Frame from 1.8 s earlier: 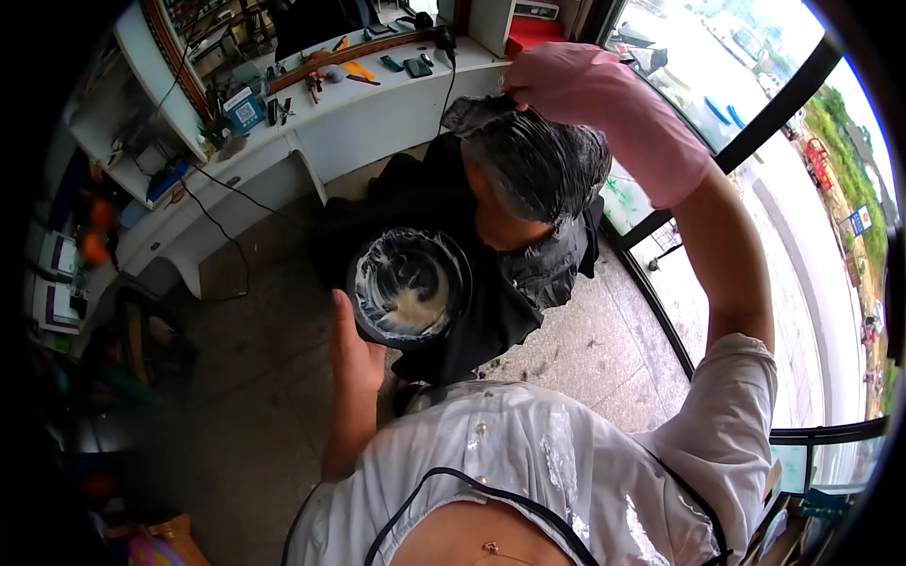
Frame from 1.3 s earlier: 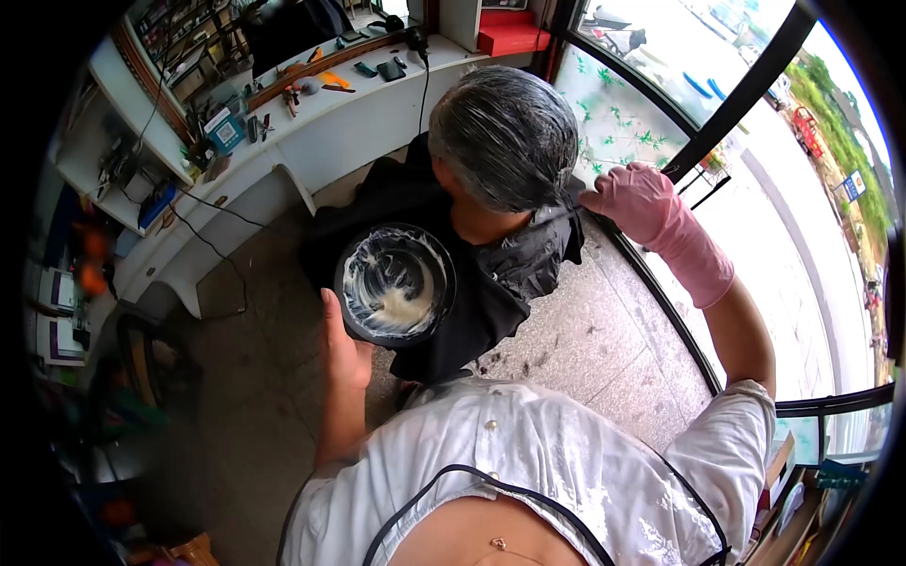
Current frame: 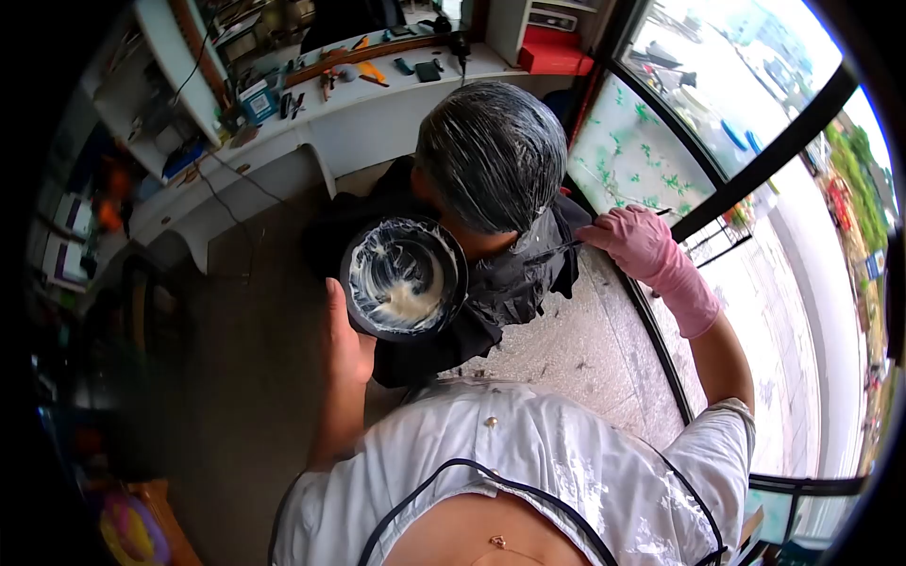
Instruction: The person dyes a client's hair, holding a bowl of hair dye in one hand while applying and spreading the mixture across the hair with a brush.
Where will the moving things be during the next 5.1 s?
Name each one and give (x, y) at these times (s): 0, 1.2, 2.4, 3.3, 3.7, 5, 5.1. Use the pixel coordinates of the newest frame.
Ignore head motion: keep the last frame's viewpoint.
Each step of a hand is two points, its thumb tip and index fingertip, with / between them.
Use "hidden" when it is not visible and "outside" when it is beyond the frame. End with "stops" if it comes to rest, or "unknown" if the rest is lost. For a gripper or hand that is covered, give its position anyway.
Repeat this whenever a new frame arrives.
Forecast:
black hair dye bowl: (403, 276) (375, 267) (362, 265) (356, 271) stops
black tint brush with comb: (559, 250) (486, 144) (425, 39) (457, 124) (414, 152) (471, 127) (501, 100)
left hand: (327, 280)/(365, 263) (290, 280)/(328, 259) (283, 272)/(316, 261) stops
right hand: (606, 238)/(585, 230) (528, 134)/(506, 132) (454, 51)/(446, 46) (489, 155)/(483, 136) (454, 177)/(441, 153) (485, 157)/(480, 140) (498, 130)/(492, 119)

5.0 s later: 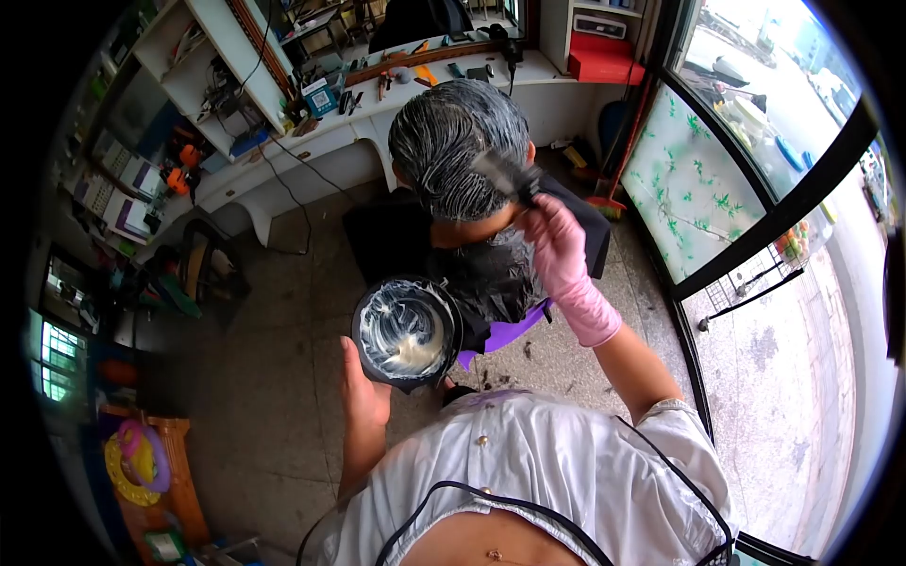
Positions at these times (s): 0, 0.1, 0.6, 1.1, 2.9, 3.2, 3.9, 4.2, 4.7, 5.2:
black hair dye bowl: (406, 331) (406, 332) (407, 330) (409, 330) (423, 325) (423, 321) (419, 326) (419, 320) (428, 319) (437, 319)
black tint brush with comb: (515, 181) (547, 146) (456, 207) (526, 169) (517, 204) (538, 194) (540, 197) (506, 218) (537, 206) (517, 221)
left hand: (339, 339)/(370, 319) (340, 339)/(370, 319) (341, 338)/(372, 319) (343, 334)/(373, 317) (357, 324)/(386, 307) (355, 321)/(385, 303) (347, 325)/(384, 308) (352, 328)/(381, 306) unknown
right hand: (532, 215)/(525, 196) (545, 183)/(539, 169) (499, 226)/(487, 213) (541, 198)/(536, 185) (536, 256)/(540, 229) (541, 247)/(546, 224) (538, 248)/(541, 223) (522, 265)/(521, 239) (536, 263)/(539, 231) (519, 267)/(521, 243)

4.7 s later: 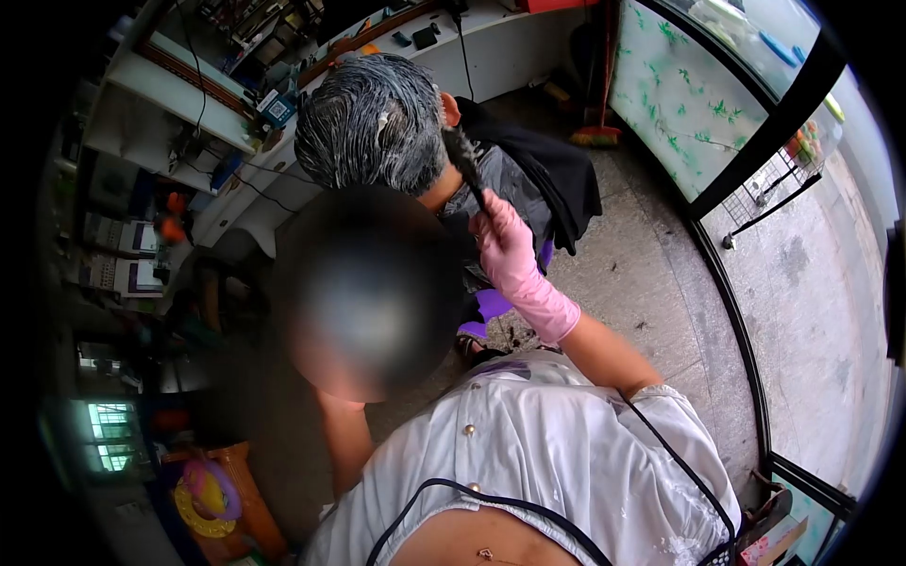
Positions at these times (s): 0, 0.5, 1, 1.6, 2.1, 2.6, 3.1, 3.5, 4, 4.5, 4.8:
black hair dye bowl: (371, 310) (378, 308) (355, 321) (357, 321) (358, 320) (357, 315) (352, 309) (346, 309) (344, 312) stops
black tint brush with comb: (466, 166) (453, 187) (462, 218) (441, 175) (432, 175) (385, 159) (396, 120) (383, 103) (382, 117) (313, 127) (325, 172)
right hand: (480, 226)/(472, 192) (465, 235)/(463, 208) (482, 258)/(474, 237) (502, 189)/(486, 172) (480, 165)/(467, 152) (425, 139)/(415, 134) (434, 106)/(417, 103) (431, 92)/(407, 86) (414, 119)/(400, 102) (348, 126)/(340, 122) (367, 164)/(354, 163)

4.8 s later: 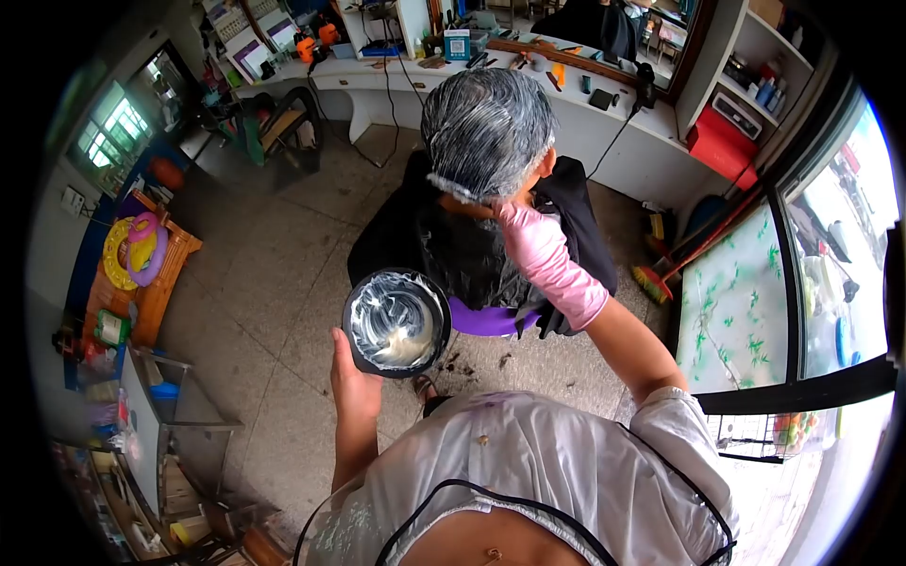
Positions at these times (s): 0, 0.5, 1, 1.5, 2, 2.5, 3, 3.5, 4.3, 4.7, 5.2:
black tint brush with comb: (469, 194) (478, 114) (515, 156) (515, 185) (488, 219) (499, 216) (490, 214) (503, 171) (474, 243) (483, 211) (580, 129)
right hand: (505, 220)/(497, 210) (534, 163)/(510, 122) (549, 191)/(551, 170) (531, 238)/(530, 205) (517, 257)/(512, 230) (510, 257)/(510, 235) (530, 235)/(518, 212) (516, 228)/(515, 191) (488, 285)/(490, 259) (515, 264)/(505, 224) (612, 177)/(609, 160)

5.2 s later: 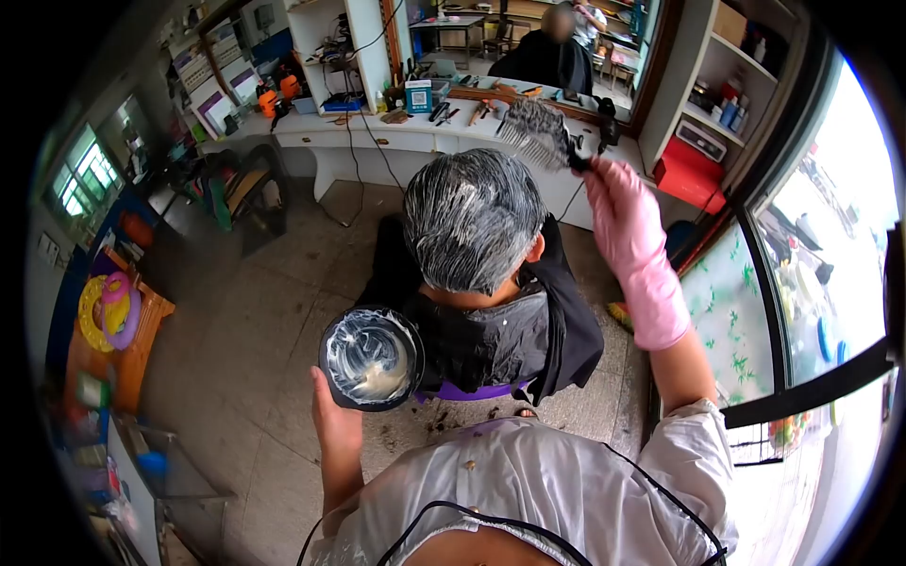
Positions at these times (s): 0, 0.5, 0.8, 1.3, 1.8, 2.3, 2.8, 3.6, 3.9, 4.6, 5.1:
black tint brush with comb: (552, 141) (474, 136) (526, 166) (521, 140) (461, 217) (525, 159) (453, 276) (490, 239) (485, 279) (471, 314) (510, 245)
left hand: (311, 371)/(335, 348) (328, 387)/(346, 354) (338, 399)/(351, 363) (320, 396)/(337, 364) stops
right hand: (587, 184)/(583, 169) (517, 137)/(514, 135) (575, 172)/(567, 165) (562, 169)/(545, 174) (501, 223)/(492, 224) (558, 193)/(542, 193) (509, 287)/(502, 287) (523, 265)/(508, 254) (535, 291)/(525, 280) (521, 314)/(505, 297) (527, 272)/(518, 259)

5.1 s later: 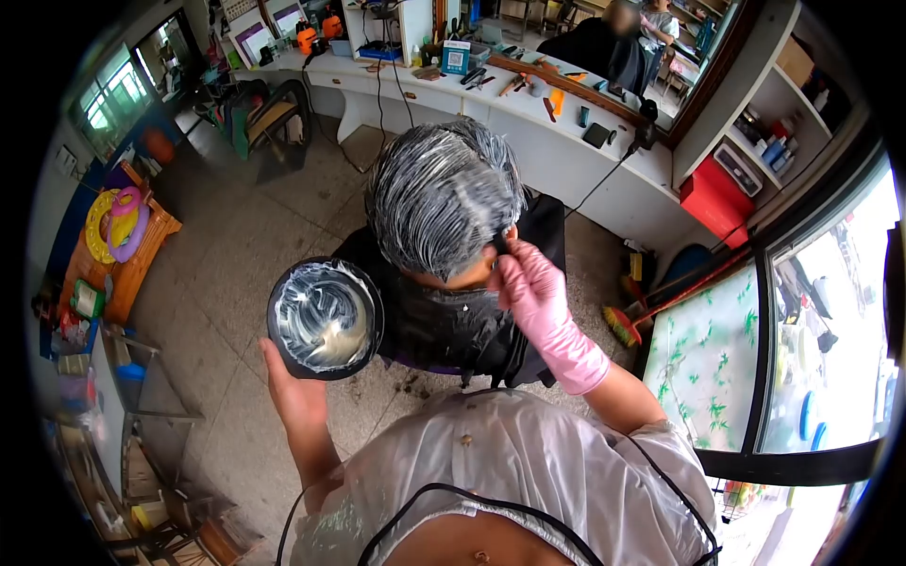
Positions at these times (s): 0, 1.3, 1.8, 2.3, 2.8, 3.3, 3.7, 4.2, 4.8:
black tint brush with comb: (488, 226) (423, 187) (505, 128) (486, 133) (418, 225) (461, 225) (467, 146) (477, 149) (492, 137)
right hand: (500, 261)/(494, 244) (507, 206)/(478, 176) (552, 157)/(549, 156) (522, 163)/(508, 171) (500, 241)/(486, 227) (514, 243)/(500, 230) (512, 179)/(512, 176) (526, 166)/(522, 163) (534, 171)/(525, 161)

